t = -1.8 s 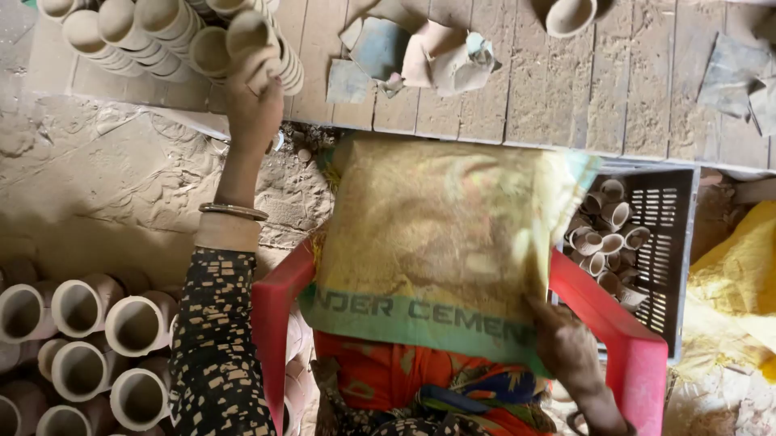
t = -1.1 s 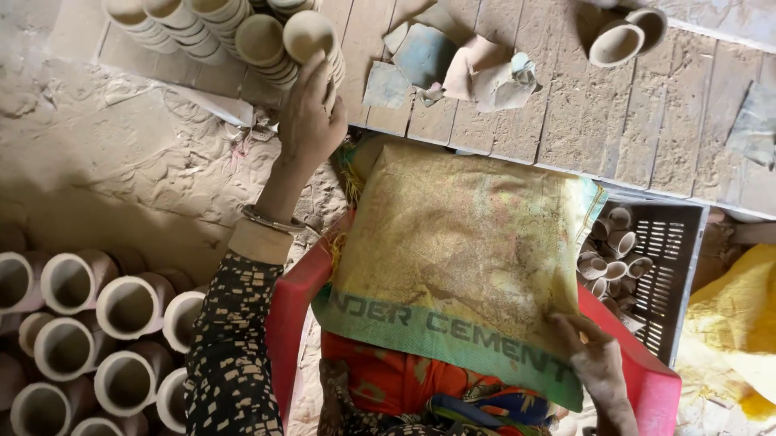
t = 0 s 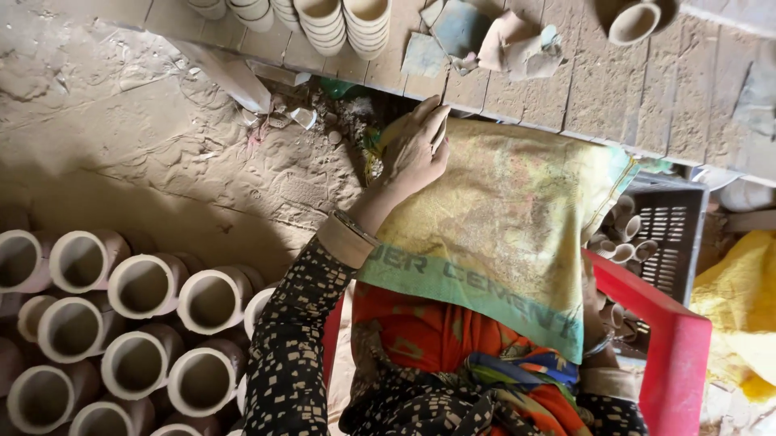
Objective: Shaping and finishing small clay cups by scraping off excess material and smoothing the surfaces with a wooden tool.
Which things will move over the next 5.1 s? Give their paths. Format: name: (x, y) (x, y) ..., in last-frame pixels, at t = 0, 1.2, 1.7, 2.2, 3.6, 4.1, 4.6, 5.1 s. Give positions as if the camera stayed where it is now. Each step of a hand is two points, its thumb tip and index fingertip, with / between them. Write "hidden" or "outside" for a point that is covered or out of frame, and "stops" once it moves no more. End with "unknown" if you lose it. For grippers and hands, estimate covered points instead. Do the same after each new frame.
tan sandpaper piece: (439, 131) (431, 135) (426, 143) (417, 132) (410, 105) (425, 108) (435, 104) (441, 102)
yellow and green cement sack: (485, 233) (483, 245) (473, 250) (465, 246) (475, 213) stops
left hand: (441, 139)/(443, 104) (434, 144)/(432, 114) (427, 150)/(427, 121) (421, 143)/(421, 114) (414, 63)/(421, 63) (424, 65)/(439, 71) (431, 64)/(445, 70) (438, 64)/(452, 72)
right hand: (589, 268)/(575, 269) (592, 308)/(587, 299) (589, 282)/(589, 271) (561, 214)/(566, 203) (562, 181)/(580, 171) (492, 133)/(501, 125) (530, 95)/(527, 88) (498, 81)/(508, 46)

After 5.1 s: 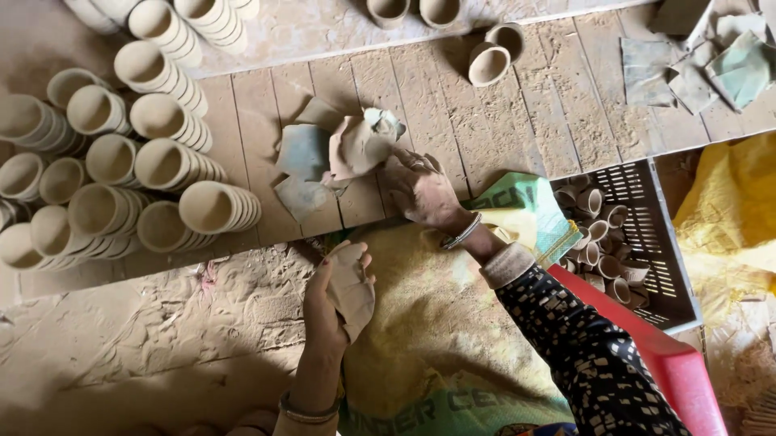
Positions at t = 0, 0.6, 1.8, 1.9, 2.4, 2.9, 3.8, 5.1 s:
small ribbed clay cup: (489, 65) (489, 65) (456, 161) (460, 173) (455, 182) (444, 176) (446, 220) (423, 247)
tan sandpaper piece: (352, 288) (356, 278) (355, 282) (355, 281) (354, 282) (353, 278) (355, 276) (380, 277)
left hand: (328, 260)/(347, 244) (331, 248)/(352, 234) (333, 250)/(351, 235) (332, 249)/(350, 234) (331, 250)/(349, 235) (330, 247)/(347, 231) (326, 247)/(349, 227) (357, 253)/(385, 223)
right hand: (397, 195)/(388, 163) (435, 81)/(454, 48) (503, 180)/(499, 174) (508, 191)/(503, 181) (495, 198)/(482, 177) (481, 199)/(476, 195) (474, 240)/(471, 203) (414, 274)/(413, 276)

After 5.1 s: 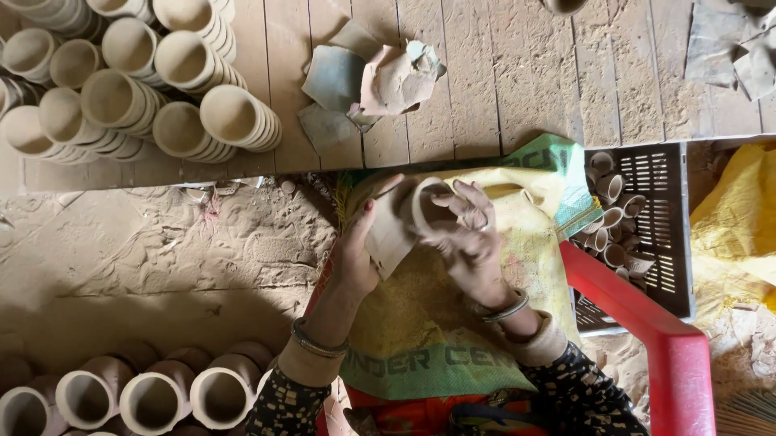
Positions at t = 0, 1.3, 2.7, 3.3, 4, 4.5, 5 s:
small ribbed clay cup: (436, 208) (513, 190) (509, 190) (524, 194) (505, 199) (508, 194) (513, 194)
tan sandpaper piece: (390, 233) (468, 93) stops
pinkish sandpaper piece: (384, 81) (368, 80) (536, 170) (475, 179) (519, 173) (513, 182) (558, 202)
left hand: (369, 204)/(402, 177) (349, 87)/(333, 71) (488, 193)/(507, 146) (436, 214)/(448, 185) (509, 200)/(494, 138) (506, 173)/(486, 123) (521, 245)/(535, 209)
right hand: (425, 234)/(424, 237) (548, 196)/(528, 176) (503, 223)/(506, 206) (540, 222)/(536, 201) (502, 230)/(503, 228) (509, 221)/(514, 221) (528, 214)/(514, 194)

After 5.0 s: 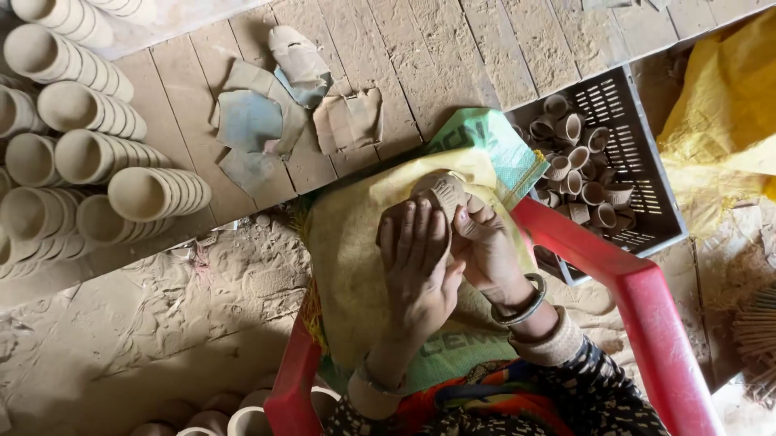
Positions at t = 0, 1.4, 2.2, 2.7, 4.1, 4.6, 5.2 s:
small ribbed clay cup: (443, 194) (450, 197) (441, 202) (448, 196) (453, 202) (440, 211) (434, 214)
pinkish sandpaper piece: (415, 224) (409, 206) (388, 202) (408, 211) (423, 224) (383, 200) (417, 221)
left hand: (448, 249)/(437, 216) (454, 224)/(439, 189) (387, 203)/(393, 156) (457, 238)/(446, 202) (465, 242)/(452, 208) (393, 249)/(389, 201) (376, 247)/(346, 194)
right hand: (462, 209)/(445, 193) (457, 216)/(452, 202) (472, 210)/(459, 194) (465, 209)/(453, 192) (468, 213)/(459, 198) (474, 209)/(461, 197) (460, 245)/(464, 249)

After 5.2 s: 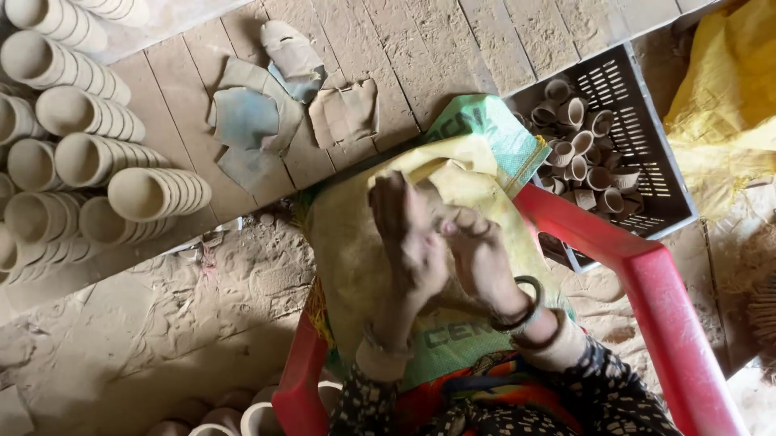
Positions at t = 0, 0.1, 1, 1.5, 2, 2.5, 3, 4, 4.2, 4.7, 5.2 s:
small ribbed clay cup: (430, 208) (433, 206) (428, 217) (427, 237) (430, 227) (434, 215) (432, 204) (428, 235) (425, 238) (425, 229) (423, 256)
pinkish sandpaper piece: (406, 216) (369, 212) (374, 233) (390, 204) (375, 206) (359, 209) (404, 232) (405, 219) (381, 207) (380, 234) (393, 216)
left hand: (367, 243)/(335, 192) (360, 218)/(348, 171) (349, 251)/(359, 191) (401, 217)/(386, 159) (419, 210)/(408, 159) (324, 218)/(357, 160) (411, 267)/(399, 204) (383, 224)/(394, 178) (346, 200)/(365, 156) (354, 251)/(382, 175) (362, 203)/(396, 168)
right hand: (458, 239)/(462, 243) (468, 208)/(462, 200) (448, 245)/(441, 225) (431, 255)/(423, 251) (467, 232)/(445, 225) (455, 241)/(450, 225) (446, 237)/(441, 213) (458, 267)/(436, 261) (449, 257)/(436, 237) (447, 254)/(437, 229) (448, 269)/(432, 252)

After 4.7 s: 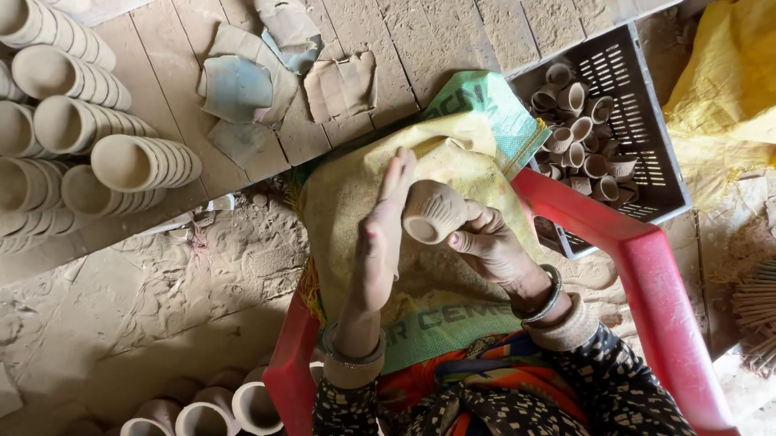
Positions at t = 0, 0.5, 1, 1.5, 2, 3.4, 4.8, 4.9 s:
small ribbed clay cup: (433, 212) (429, 239) (435, 210) (436, 219) (437, 229) hidden (521, 158) (519, 157)
pinkish sandpaper piece: (393, 212) (402, 197) (417, 227) (430, 223) (428, 232) hidden (377, 83) (404, 53)
left hand: (367, 227)/(395, 151) (371, 180)/(407, 147) (387, 196)/(406, 150) (432, 225)/(413, 172) (411, 185)/(428, 159) (415, 183)/(421, 143) (414, 83)/(389, 30) (443, 46)/outside
right hand: (454, 238)/(445, 212) (455, 253)/(440, 235) (464, 200)/(451, 182) (447, 250)/(446, 223) (438, 215)/(430, 202) (427, 233)/(426, 205) (545, 117)/(492, 161) (537, 120)/(489, 161)

